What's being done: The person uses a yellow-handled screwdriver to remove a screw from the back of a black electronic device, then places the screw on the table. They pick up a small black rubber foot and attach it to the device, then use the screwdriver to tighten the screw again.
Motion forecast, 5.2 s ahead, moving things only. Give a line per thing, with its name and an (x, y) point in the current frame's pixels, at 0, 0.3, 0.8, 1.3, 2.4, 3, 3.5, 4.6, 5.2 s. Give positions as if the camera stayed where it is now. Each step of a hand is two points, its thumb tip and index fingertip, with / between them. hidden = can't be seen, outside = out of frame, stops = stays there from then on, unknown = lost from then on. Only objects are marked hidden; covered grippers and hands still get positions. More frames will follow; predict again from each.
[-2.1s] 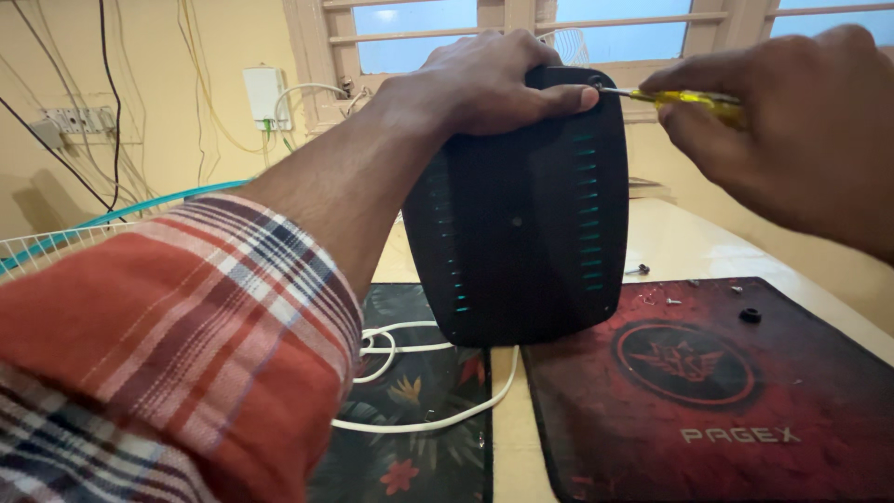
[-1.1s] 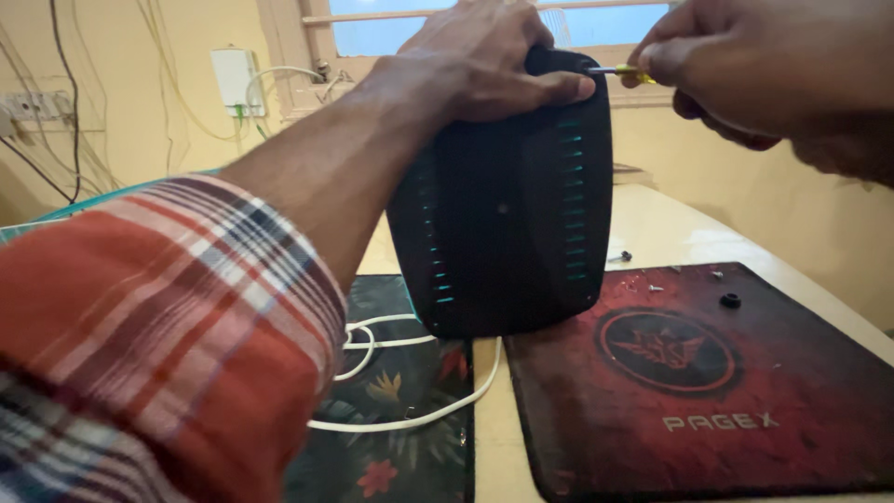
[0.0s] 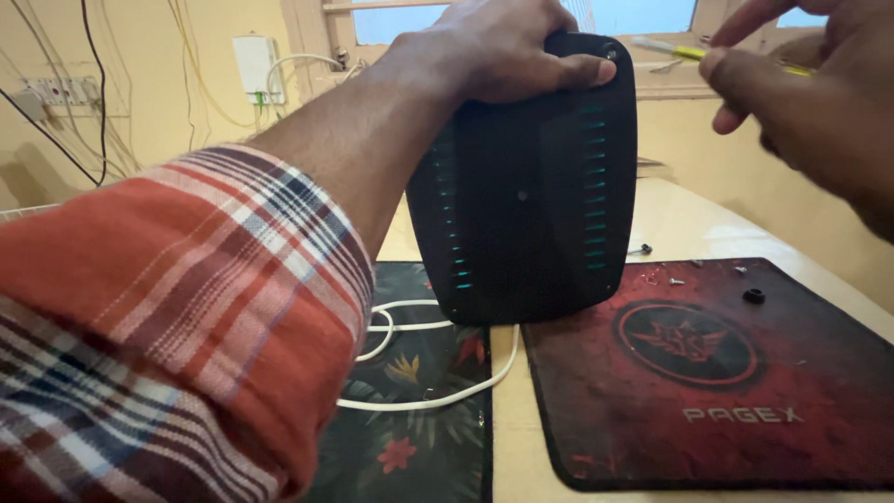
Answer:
yellow-handled screwdriver: (696, 54) (705, 63) (686, 69) (659, 65) (705, 69) (705, 64) (667, 56) (662, 89) (703, 84)
right hand: (718, 64)/(730, 49) (681, 71)/(687, 55) (667, 80)/(669, 67) (672, 55)/(659, 57) (716, 67)/(718, 71) (692, 76)/(697, 54) (681, 59)/(705, 51) (691, 60)/(689, 77) (714, 73)/(720, 85)

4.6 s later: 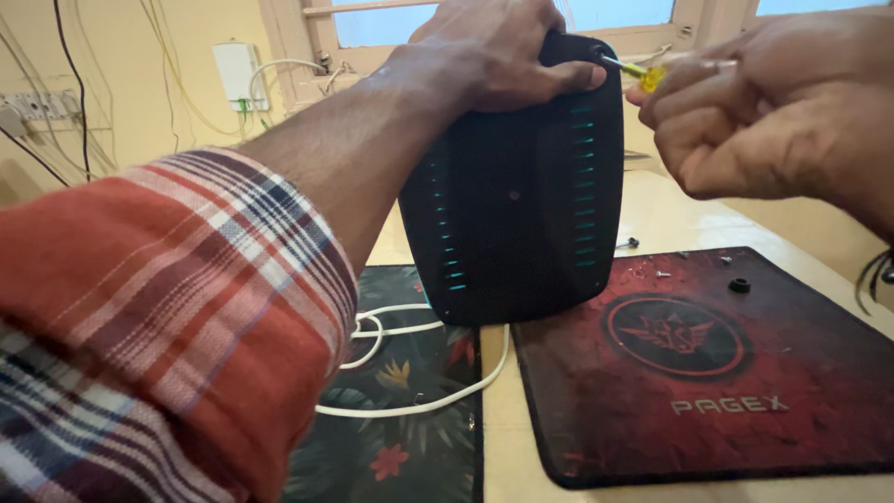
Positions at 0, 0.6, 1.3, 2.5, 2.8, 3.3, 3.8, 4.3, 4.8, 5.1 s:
yellow-handled screwdriver: (651, 80) (691, 74) (695, 42) (685, 48) (686, 48) (628, 63) (628, 66) (631, 74) (635, 92) (637, 85)
left hand: (599, 79)/(557, 47) (597, 71)/(561, 47) (596, 69)/(555, 43) (598, 90)/(548, 55) (599, 91)/(549, 57) (598, 93)/(548, 49) (596, 91)/(545, 61) (593, 91)/(540, 54) (596, 94)/(541, 63) (596, 84)/(549, 46)
right hand: (679, 49)/(677, 67) (703, 62)/(709, 74) (675, 56)/(684, 38) (664, 65)/(675, 47) (668, 65)/(672, 59) (650, 75)/(653, 83) (645, 67)/(647, 76) (662, 65)/(641, 109) (650, 84)/(602, 92) (675, 88)/(623, 89)

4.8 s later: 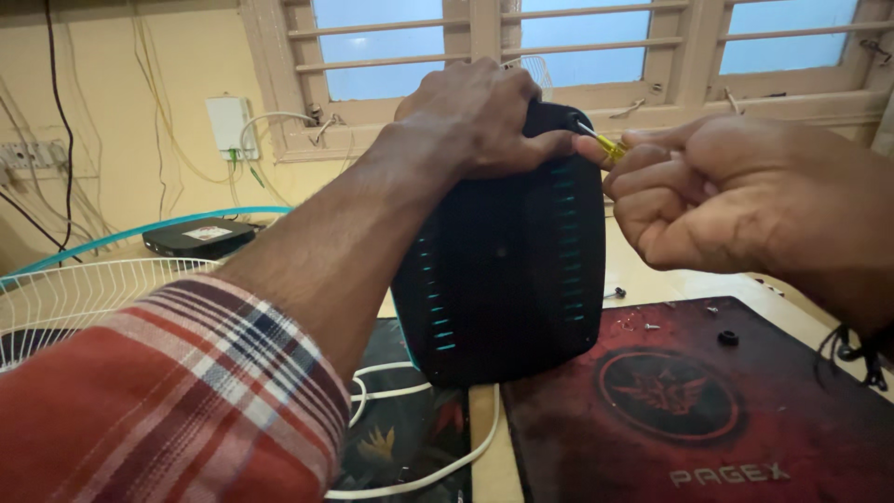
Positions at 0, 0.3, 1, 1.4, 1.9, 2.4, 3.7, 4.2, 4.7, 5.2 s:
yellow-handled screwdriver: (612, 148) (614, 140) (656, 104) (672, 129) (672, 134) (658, 111) (639, 149) (663, 128) (658, 141) (650, 107)
left hand: (575, 150)/(522, 119) (574, 141)/(529, 104) (582, 142)/(541, 93) (584, 144)/(542, 96) (589, 146)/(546, 97) (584, 146)/(540, 102) stops
right hand: (626, 140)/(581, 148) (650, 143)/(601, 144) (672, 104)/(658, 118) (652, 146)/(634, 112) (654, 150)/(635, 123) (648, 131)/(638, 120) (654, 127)/(639, 166) (652, 137)/(680, 108) (646, 155)/(662, 126) (640, 119)/(656, 107)

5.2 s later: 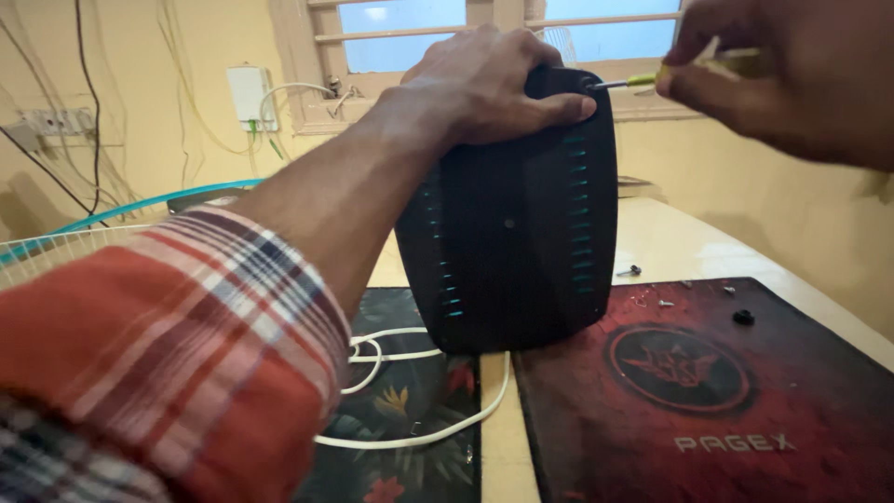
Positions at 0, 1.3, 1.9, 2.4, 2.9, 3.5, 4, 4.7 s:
yellow-handled screwdriver: (670, 77) (659, 111) (698, 106) (698, 93) (684, 97) (679, 105) (664, 84) (651, 93)
right hand: (660, 88)/(677, 77) (662, 86)/(634, 130) (703, 83)/(656, 123) (676, 102)/(676, 84) (662, 110)/(663, 90) (659, 115)/(665, 89) (652, 100)/(648, 91) (652, 74)/(639, 93)

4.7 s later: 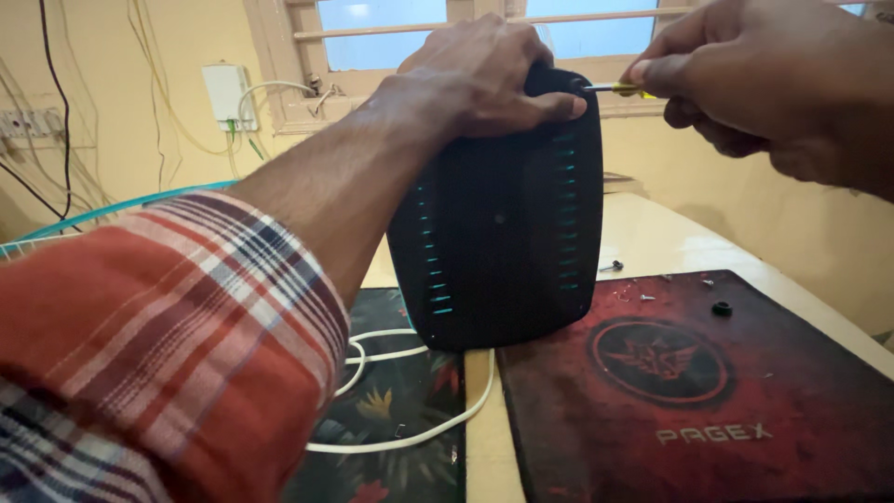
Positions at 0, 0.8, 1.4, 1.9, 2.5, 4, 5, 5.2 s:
yellow-handled screwdriver: (636, 89) (647, 126) (730, 135) (733, 172) (699, 174) (693, 305) (683, 312) (679, 310)
left hand: (577, 114)/(538, 70) (583, 113)/(547, 57) (589, 95)/(557, 37) (727, 156)/(693, 155) (681, 191)/(668, 173) (657, 280)/(642, 237) (678, 290)/(635, 243) (661, 282)/(643, 229)
right hand: (637, 71)/(624, 90) (650, 101)/(621, 132) (727, 121)/(691, 130) (731, 156)/(696, 162) (776, 193)/(782, 156) (699, 284)/(709, 286) (693, 287)/(707, 295) (747, 263)/(751, 268)

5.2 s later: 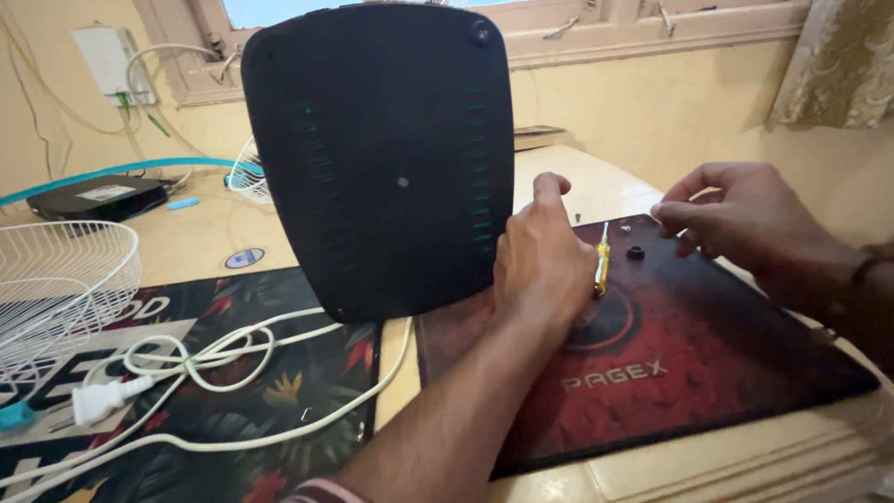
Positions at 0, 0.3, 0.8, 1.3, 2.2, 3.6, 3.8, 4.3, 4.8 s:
small black rubber foot: (636, 253) (636, 253) (631, 250) (638, 242) (652, 246) (635, 191) (641, 191) (636, 186) (629, 188)
small silver screw: hidden hidden hidden hidden hidden (609, 195) (611, 195) (630, 194) (624, 193)
left hand: (576, 237)/(557, 184) (569, 232)/(560, 183) (566, 263)/(549, 244) (569, 262)/(558, 238) (572, 222)/(569, 224) (608, 201)/(597, 181) (610, 200)/(579, 194) (628, 196)/(600, 193) (614, 191)/(597, 184)
right hand: (659, 211)/(663, 215) (672, 222)/(672, 223) (635, 258)/(641, 239) (631, 255)/(644, 253) (649, 253)/(660, 229) (653, 197)/(646, 195) (655, 196)/(651, 193) (664, 192)/(658, 193) (654, 199)/(650, 195)

